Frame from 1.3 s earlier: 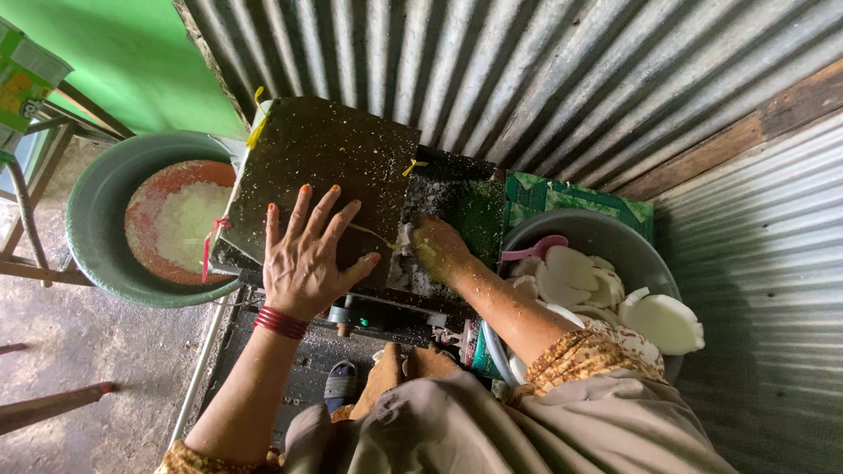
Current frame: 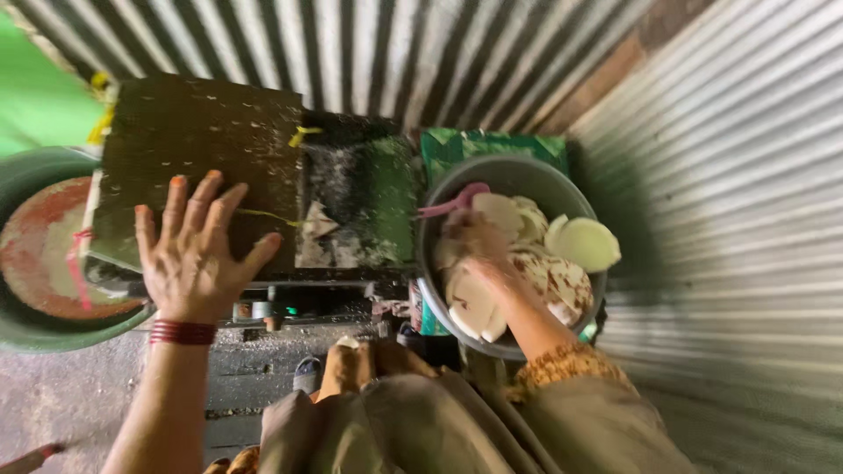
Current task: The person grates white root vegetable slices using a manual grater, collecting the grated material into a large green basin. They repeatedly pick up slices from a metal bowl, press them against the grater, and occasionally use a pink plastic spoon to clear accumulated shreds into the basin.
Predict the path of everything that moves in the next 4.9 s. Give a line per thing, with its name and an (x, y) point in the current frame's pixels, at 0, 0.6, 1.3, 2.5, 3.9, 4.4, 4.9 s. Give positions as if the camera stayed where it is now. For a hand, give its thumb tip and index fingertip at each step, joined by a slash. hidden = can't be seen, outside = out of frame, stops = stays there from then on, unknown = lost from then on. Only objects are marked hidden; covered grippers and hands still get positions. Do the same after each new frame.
brown-skinned white slice: (456, 234) (330, 190) (333, 193) (331, 206) stops
right hand: (453, 243)/(449, 236) (354, 197)/(324, 178) (345, 206)/(332, 167) (344, 232)/(331, 191) (357, 225)/(350, 216) (350, 233)/(351, 223) (356, 228)/(350, 222)

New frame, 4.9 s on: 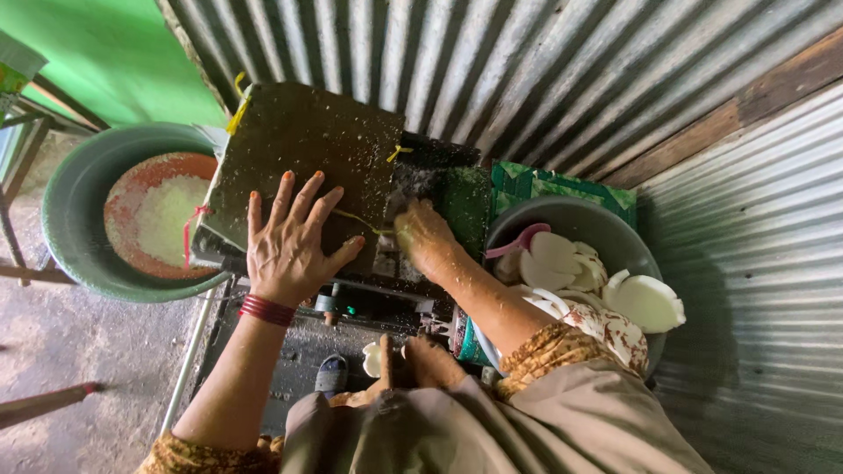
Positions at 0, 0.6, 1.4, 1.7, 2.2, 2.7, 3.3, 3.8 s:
right hand: (417, 239)/(413, 233) (409, 234)/(403, 205) (412, 246)/(404, 232) (414, 246)/(411, 237) (420, 239)/(411, 232) (407, 230)/(398, 217) (411, 232)/(400, 206) (408, 231)/(407, 191)

